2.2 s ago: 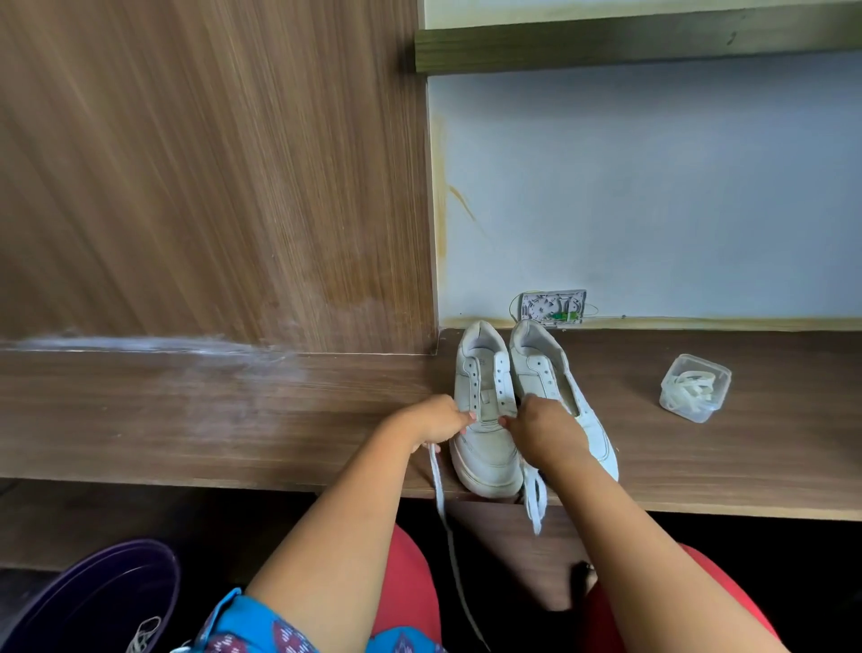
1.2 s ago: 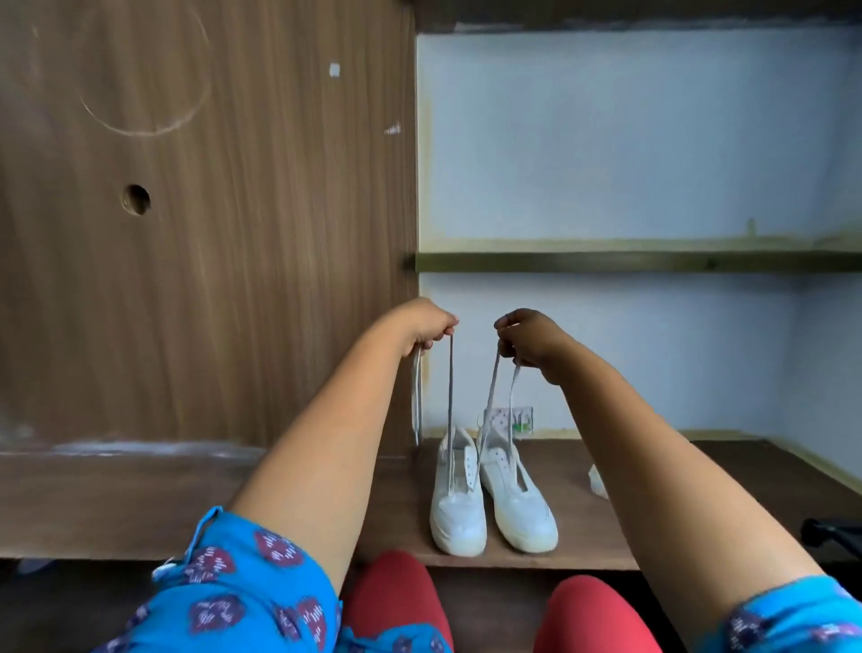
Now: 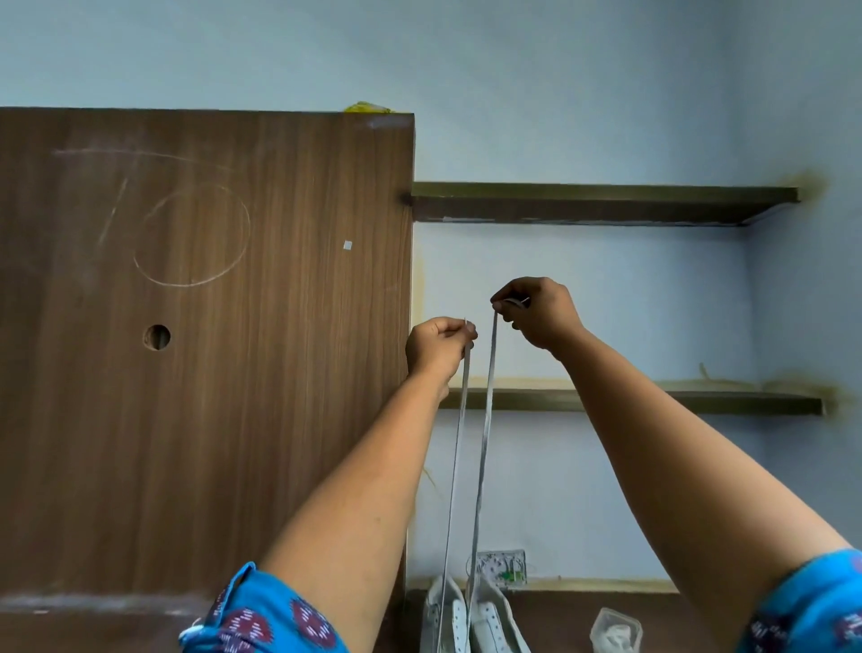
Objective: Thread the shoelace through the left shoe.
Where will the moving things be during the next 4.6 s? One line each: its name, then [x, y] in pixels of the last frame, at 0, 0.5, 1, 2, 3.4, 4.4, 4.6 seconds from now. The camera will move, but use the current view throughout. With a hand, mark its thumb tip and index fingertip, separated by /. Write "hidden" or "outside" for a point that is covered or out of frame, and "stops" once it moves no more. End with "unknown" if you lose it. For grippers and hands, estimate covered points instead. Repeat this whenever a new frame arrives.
white shoelace: [481, 478] [466, 651] outside outside [480, 552] outside [477, 651]
left hand: [471, 332]/[472, 330] [415, 546]/[406, 558] outside [405, 593]/[403, 608] [448, 335]/[452, 342] [461, 638]/[460, 647] [457, 635]/[457, 645]
right hand: [498, 305]/[497, 306] [504, 535]/[496, 532] [451, 645]/[461, 646] [496, 545]/[487, 543] [518, 377]/[516, 380] [473, 652]/outside [480, 647]/outside

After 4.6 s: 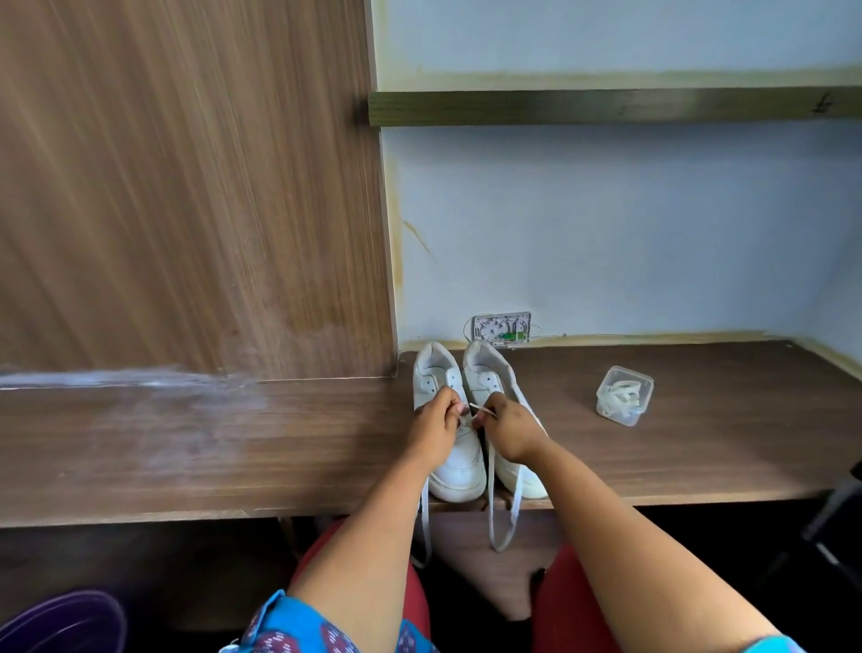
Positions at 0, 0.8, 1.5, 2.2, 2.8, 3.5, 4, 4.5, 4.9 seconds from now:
white shoelace: [478, 415] [480, 437] [530, 176] [518, 145] [511, 128] [510, 239] [465, 432] [472, 454] [468, 442]
left hand: [456, 402]/[456, 411] [453, 211]/[454, 218] outside outside outside outside [448, 385]/[453, 388] [445, 402]/[452, 404] [444, 403]/[450, 405]
right hand: [482, 412]/[486, 419] [516, 239]/[496, 252] outside outside outside outside [469, 418]/[477, 420] [460, 428]/[469, 433] [471, 418]/[475, 428]

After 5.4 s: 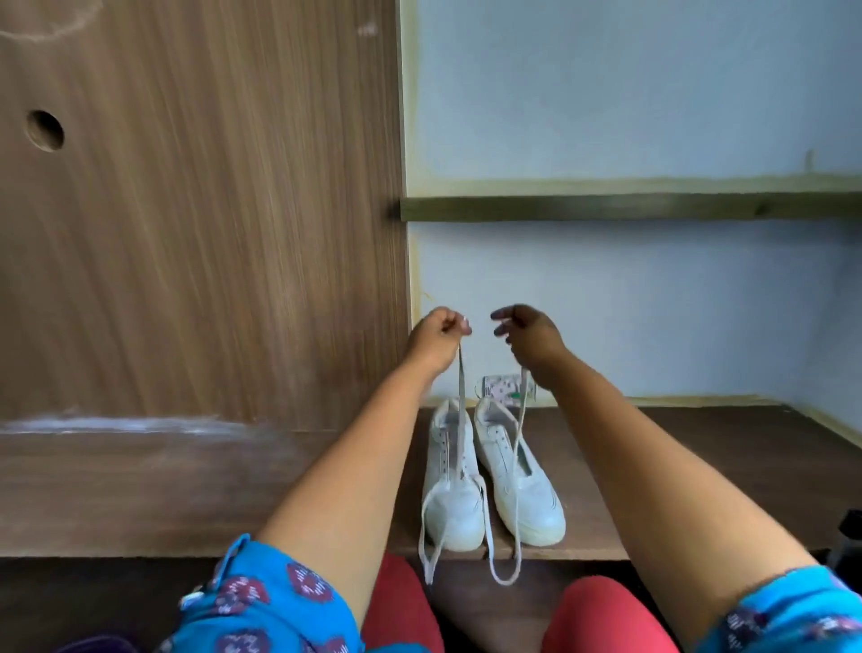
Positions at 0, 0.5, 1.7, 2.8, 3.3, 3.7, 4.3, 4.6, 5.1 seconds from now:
white shoelace: [471, 478] [502, 257] [456, 482] [445, 478] [440, 479] [437, 481] [440, 496] [418, 478] [408, 470]
left hand: [462, 330]/[465, 330] outside [400, 404]/[405, 410] [441, 461]/[441, 463] [436, 473]/[437, 467] [444, 474]/[433, 474] [453, 466]/[442, 472] [352, 490]/[343, 483] [351, 459]/[343, 463]
right hand: [517, 329]/[496, 323] outside [475, 373]/[473, 366] [453, 463]/[470, 452] [450, 470]/[454, 454] stops

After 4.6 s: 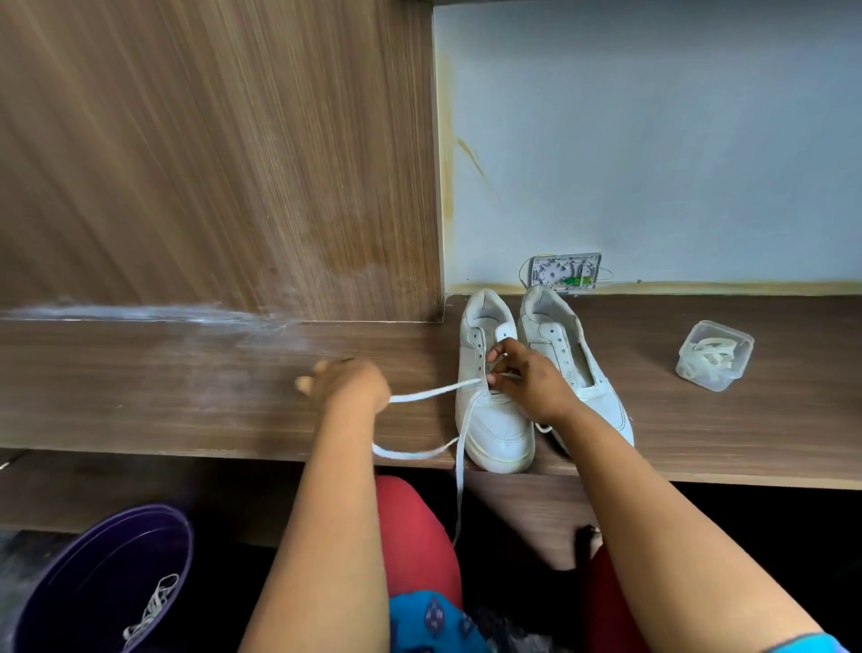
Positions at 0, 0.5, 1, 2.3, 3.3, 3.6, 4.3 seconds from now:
white shoelace: [451, 390] [439, 381] [461, 388] [470, 401] [468, 398] [465, 404] [448, 398]
left hand: [373, 402]/[362, 392] [370, 368]/[360, 370] [440, 364]/[435, 374] [475, 366]/[469, 390] [471, 383]/[469, 384] [479, 379]/[459, 376] [463, 329]/[472, 351]
right hand: [489, 380]/[491, 366] [491, 379]/[495, 365] [490, 382]/[493, 364] [514, 373]/[491, 352] [499, 382]/[494, 369] [501, 384]/[496, 369] [499, 363]/[504, 362]

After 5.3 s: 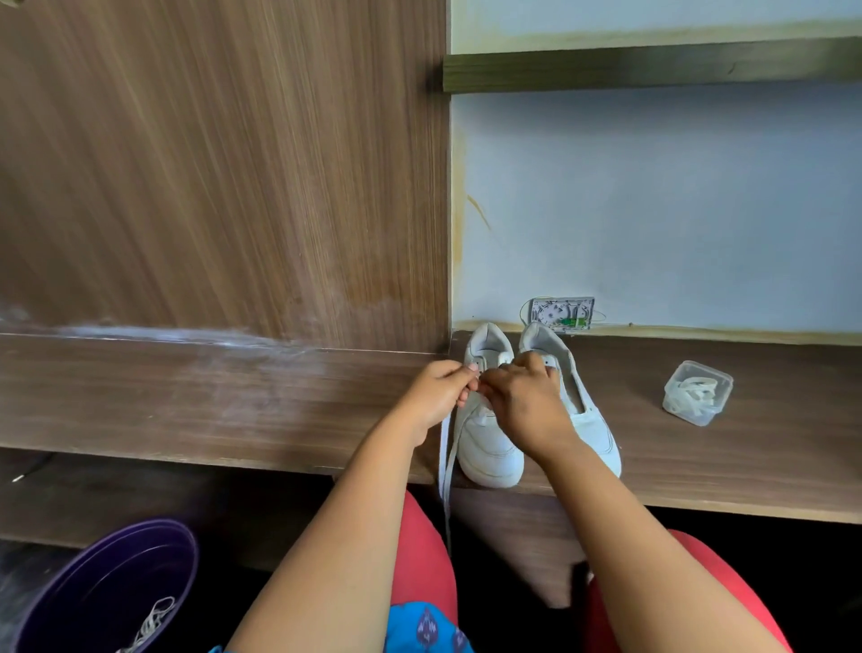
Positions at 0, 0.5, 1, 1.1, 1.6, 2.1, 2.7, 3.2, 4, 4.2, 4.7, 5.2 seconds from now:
white shoelace: [454, 415] [486, 393] [483, 389] [457, 406] [442, 453] [448, 461] [487, 407] [490, 414] [481, 416] [495, 410] stops
left hand: [476, 365]/[477, 389] [469, 355]/[471, 377] [453, 322]/[448, 343] [442, 308]/[435, 334] [440, 307]/[444, 295] [473, 366]/[476, 365] [482, 393]/[486, 396] [490, 409]/[497, 405] [498, 399]/[494, 410] stops
right hand: [479, 385]/[478, 384] [541, 391]/[538, 395] [510, 403]/[507, 406] [489, 406]/[483, 401] [480, 400]/[486, 393] [436, 439]/[435, 447] [493, 409]/[513, 395] [497, 404]/[509, 401] [518, 383]/[524, 390] [551, 363]/[542, 371] [527, 380]/[531, 390] [512, 399]/[519, 401]

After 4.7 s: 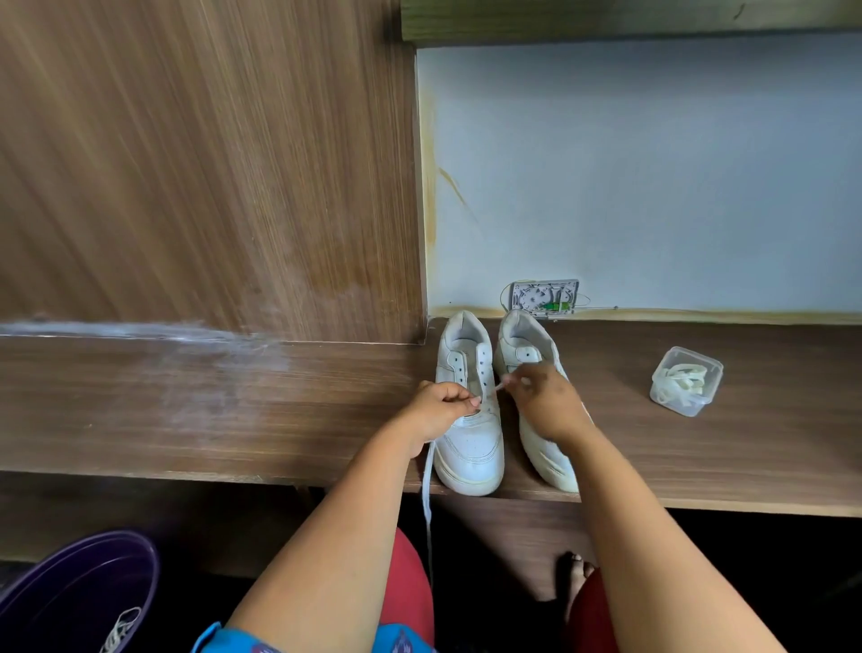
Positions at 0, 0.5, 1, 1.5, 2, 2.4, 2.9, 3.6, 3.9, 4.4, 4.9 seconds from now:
white shoelace: [478, 404] [478, 406] [476, 406] [468, 408] [468, 407] [467, 404] [467, 408] [471, 407] [477, 384] [456, 389] [427, 391]
left hand: [480, 406]/[478, 410] [478, 399]/[476, 406] [475, 397]/[476, 403] [447, 402]/[445, 405] [449, 397]/[448, 397] [452, 401]/[448, 399] [451, 394]/[447, 397] [474, 361]/[480, 372] [461, 328]/[471, 345] [418, 347]/[420, 361] [376, 328]/[374, 344]
right hand: [506, 375]/[510, 386] [490, 397]/[498, 398] [485, 389]/[497, 389] [493, 390]/[503, 394] [497, 388]/[498, 398] [491, 395]/[494, 396] [499, 393]/[500, 399] [478, 375]/[483, 402] [546, 333]/[546, 347] [539, 345]/[540, 370] [519, 358]/[519, 387]

